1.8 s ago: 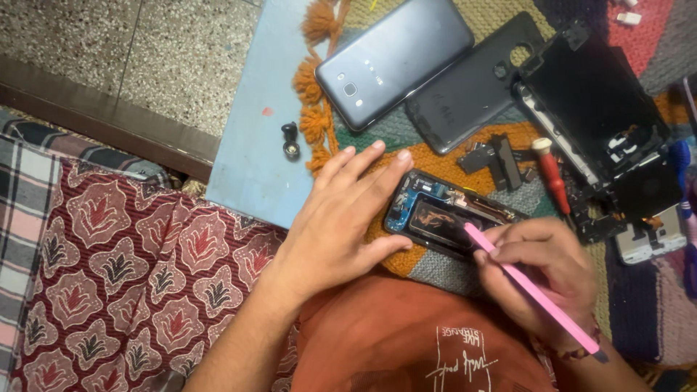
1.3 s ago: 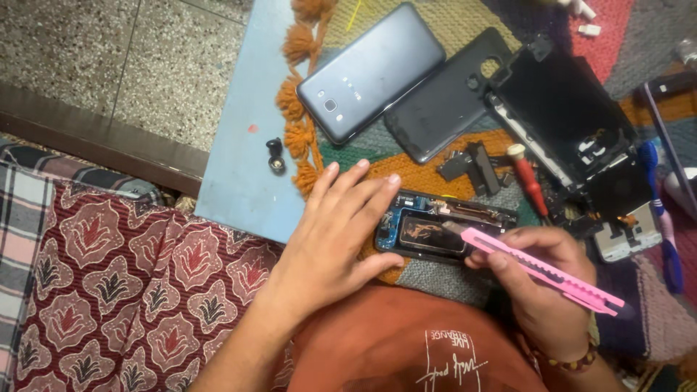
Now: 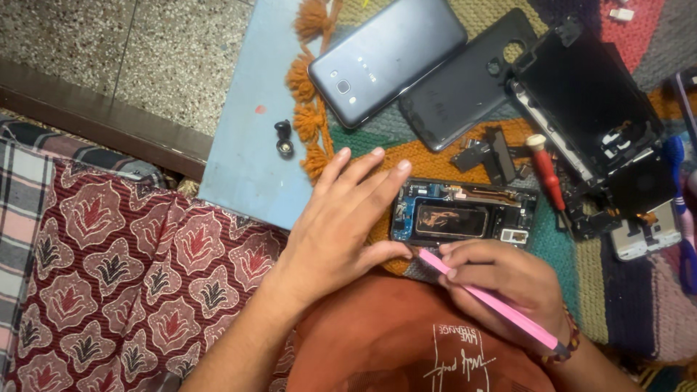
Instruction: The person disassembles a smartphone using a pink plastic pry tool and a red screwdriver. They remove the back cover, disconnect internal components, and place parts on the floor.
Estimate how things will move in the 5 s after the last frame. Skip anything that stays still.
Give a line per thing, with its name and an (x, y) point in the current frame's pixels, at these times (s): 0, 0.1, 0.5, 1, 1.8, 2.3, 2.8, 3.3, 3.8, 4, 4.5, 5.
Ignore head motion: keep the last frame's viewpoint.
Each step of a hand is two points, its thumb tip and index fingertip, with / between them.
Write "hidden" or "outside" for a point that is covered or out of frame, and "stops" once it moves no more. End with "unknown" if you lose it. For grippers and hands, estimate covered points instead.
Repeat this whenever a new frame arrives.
pink utility knife: (492, 303) (492, 303) (565, 304) (563, 238) (568, 216) stops
red screwdriver: (549, 179) (549, 179) (549, 179) (549, 179) (555, 142) (496, 256) (470, 260) (467, 263) (434, 259) (424, 258) (423, 256) hidden
left hand: (408, 257)/(406, 164) (408, 256)/(406, 164) (409, 256)/(407, 165) (400, 258)/(410, 173) (412, 256)/(417, 165) (421, 255)/(418, 162) (423, 255)/(422, 163) (423, 254)/(422, 161) (420, 256)/(418, 164) (419, 258)/(419, 165) (415, 256)/(416, 165) (411, 253)/(413, 164)
right hand: (445, 289)/(451, 277) (445, 289)/(451, 277) (511, 299)/(493, 290) (546, 254)/(566, 236) (549, 168)/(566, 141) (511, 266)/(530, 232) (477, 268)/(491, 234) (469, 271)/(482, 239) (440, 296)/(451, 266) (442, 312)/(444, 280) (442, 305)/(442, 267) (445, 312)/(437, 276)

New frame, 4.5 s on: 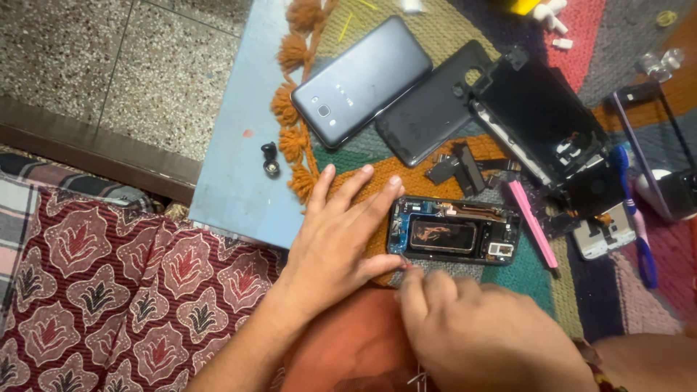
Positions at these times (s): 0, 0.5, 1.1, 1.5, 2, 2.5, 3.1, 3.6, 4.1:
red screwdriver: (406, 267) hidden hidden hidden (428, 261) (423, 261) (430, 263) (471, 260) (492, 260)
left hand: (399, 268)/(394, 180) (395, 265)/(392, 179) (394, 266)/(392, 182) (393, 266)/(393, 182) (400, 270)/(393, 180) (401, 271)/(394, 180) (403, 271)/(396, 182) (417, 268)/(417, 232) (427, 253)/(430, 237)
right hand: (428, 314)/(426, 277) (430, 320)/(421, 285) (436, 322)/(418, 272) (436, 315)/(419, 269) (460, 306)/(445, 259) (458, 308)/(438, 255) (483, 314)/(444, 261) (489, 291)/(486, 259) (508, 288)/(511, 263)

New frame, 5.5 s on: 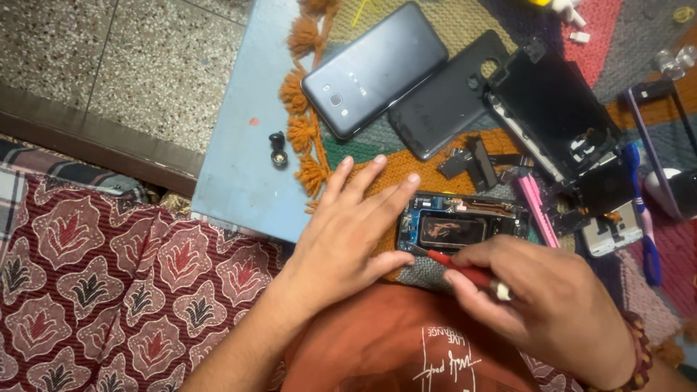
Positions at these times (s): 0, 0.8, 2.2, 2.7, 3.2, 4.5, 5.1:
red screwdriver: (463, 269) (491, 264) (458, 232) (464, 228) (462, 227) (425, 227) (421, 226)
opened smartphone with exposed board: (463, 224) (463, 223) (449, 217) (447, 217) (447, 216) (459, 207) (460, 207)
right hand: (458, 285)/(467, 264) (475, 277)/(482, 247) (456, 248)/(459, 217) (457, 239)/(464, 211) (456, 239)/(460, 211) (447, 265)/(471, 256) (447, 269)/(460, 256)

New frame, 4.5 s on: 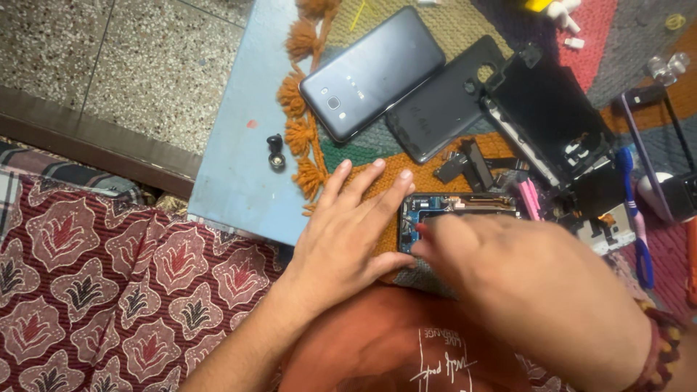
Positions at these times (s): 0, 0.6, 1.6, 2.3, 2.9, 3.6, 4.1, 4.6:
opened smartphone with exposed board: (455, 209) (456, 209) (452, 213) (464, 200) (411, 204) (409, 214) stops
left hand: (409, 263)/(406, 173) (408, 263)/(405, 176) (379, 246)/(386, 176) (380, 249)/(386, 177) (396, 260)/(391, 174) (396, 262)/(391, 171) (396, 262)/(394, 172) (397, 263)/(396, 174)
right hand: (443, 267)/(467, 258) (443, 271)/(456, 258) (410, 272)/(415, 255) (407, 261)/(409, 246) (434, 254)/(413, 210) (447, 256)/(431, 227) (446, 258)/(438, 232) (454, 259)/(447, 243)

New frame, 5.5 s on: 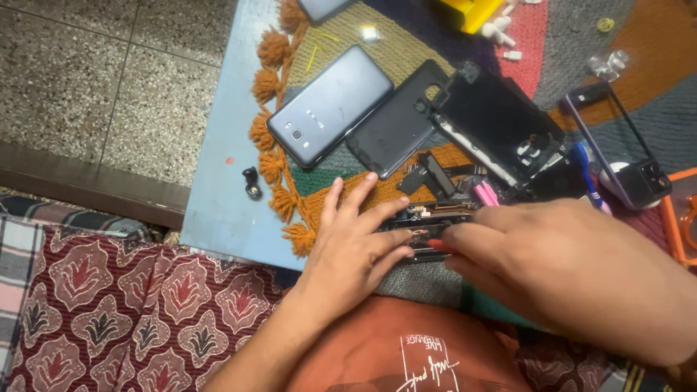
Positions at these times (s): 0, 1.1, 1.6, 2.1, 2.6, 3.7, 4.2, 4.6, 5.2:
red screwdriver: (438, 244) (402, 245) (401, 246) hidden hidden hidden hidden hidden hidden
opened smartphone with exposed board: (436, 228) (408, 225) (408, 226) (432, 223) (432, 221) (435, 226) (435, 222) stops
left hand: (408, 254)/(408, 237) (387, 275)/(373, 196) (387, 275)/(372, 195) (378, 270)/(369, 194) (378, 269)/(367, 192) (372, 266)/(365, 189) stops
right hand: (465, 277)/(465, 251) (420, 271)/(422, 248) (418, 272)/(418, 247) (416, 296)/(414, 283) (414, 290)/(414, 273) (408, 293)/(405, 277) (408, 295)/(405, 284) (408, 295)/(404, 280) (408, 290)/(411, 275)

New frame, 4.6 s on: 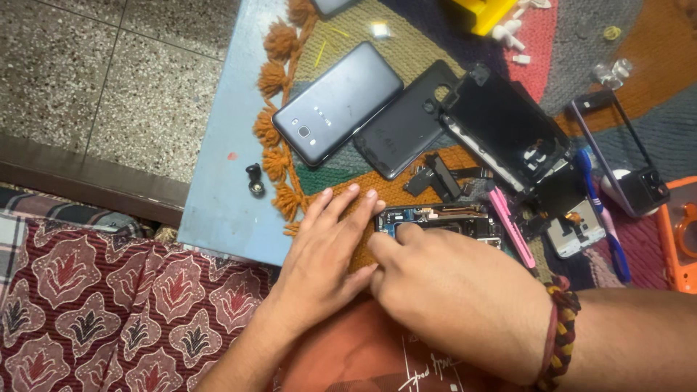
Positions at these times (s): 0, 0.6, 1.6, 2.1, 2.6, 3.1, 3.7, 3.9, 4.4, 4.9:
red screwdriver: hidden hidden hidden hidden hidden hidden (421, 249) (433, 246) (458, 229) (418, 258)
opened smartphone with exposed board: (438, 222) (439, 221) (436, 222) (436, 221) (427, 218) (411, 223) (413, 235) (425, 231) (429, 237) (418, 233)
left hand: (370, 269)/(369, 193) (371, 267)/(369, 192) (370, 268)/(368, 192) (372, 270)/(369, 192) (379, 274)/(369, 192) (385, 276)/(372, 193) (400, 263)/(398, 223) (409, 249)/(408, 236) (370, 247)/(390, 220) (389, 275)/(382, 201)
right hand: (410, 297)/(406, 281) (410, 292)/(412, 276) (420, 289)/(397, 251) (423, 286)/(401, 255) (439, 282)/(413, 254) (440, 280)/(427, 263) (471, 291)/(440, 265) (483, 287)/(451, 258) (483, 258)/(479, 229) (437, 288)/(447, 264)

